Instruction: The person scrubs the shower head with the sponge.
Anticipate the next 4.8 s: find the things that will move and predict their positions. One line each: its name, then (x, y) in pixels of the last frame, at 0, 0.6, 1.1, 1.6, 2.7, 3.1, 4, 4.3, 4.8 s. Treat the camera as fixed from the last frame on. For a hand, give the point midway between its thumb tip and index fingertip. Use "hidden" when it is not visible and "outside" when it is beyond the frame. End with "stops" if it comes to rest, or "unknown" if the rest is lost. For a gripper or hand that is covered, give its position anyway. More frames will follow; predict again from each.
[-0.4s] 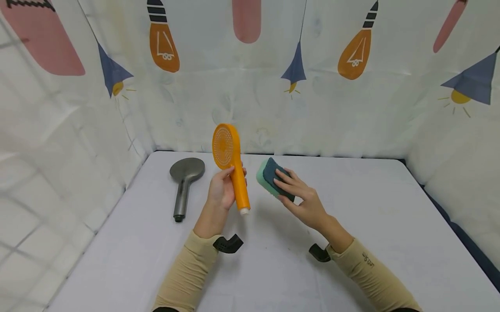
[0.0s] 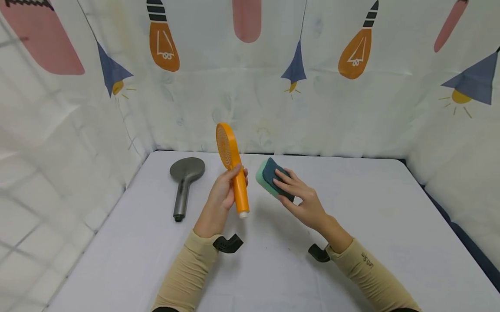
green two-layer sponge: (275, 179) (275, 181) (276, 182) (274, 184) (264, 182) (273, 184) (271, 178) (272, 181) (271, 175)
left hand: (231, 163) (237, 163) (232, 160) (224, 155) (226, 158) (223, 155) (229, 158) (227, 158) (233, 161)
right hand: (269, 191) (270, 193) (268, 196) (265, 196) (257, 199) (265, 197) (265, 186) (268, 185) (267, 180)

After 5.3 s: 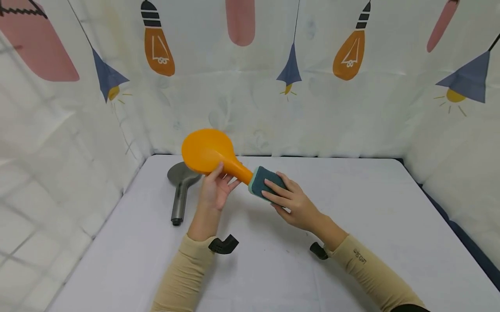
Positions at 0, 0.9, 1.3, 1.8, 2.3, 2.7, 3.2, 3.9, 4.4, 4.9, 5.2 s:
orange shower head: (223, 161) (227, 163) (233, 164) (222, 160) (236, 165) (232, 164) (230, 168) (234, 173) (230, 174) (228, 176) (227, 180)
green two-layer sponge: (268, 185) (264, 182) (257, 178) (266, 185) (259, 184) (269, 196) (280, 182) (302, 171) (319, 166) (339, 167) (344, 169)
left hand: (212, 158) (218, 161) (225, 164) (212, 159) (230, 165) (223, 162) (229, 168) (224, 174) (220, 175) (217, 177) (215, 180)
right hand: (258, 200) (254, 195) (247, 195) (256, 199) (252, 200) (262, 212) (272, 195) (295, 179) (312, 169) (333, 167) (339, 169)

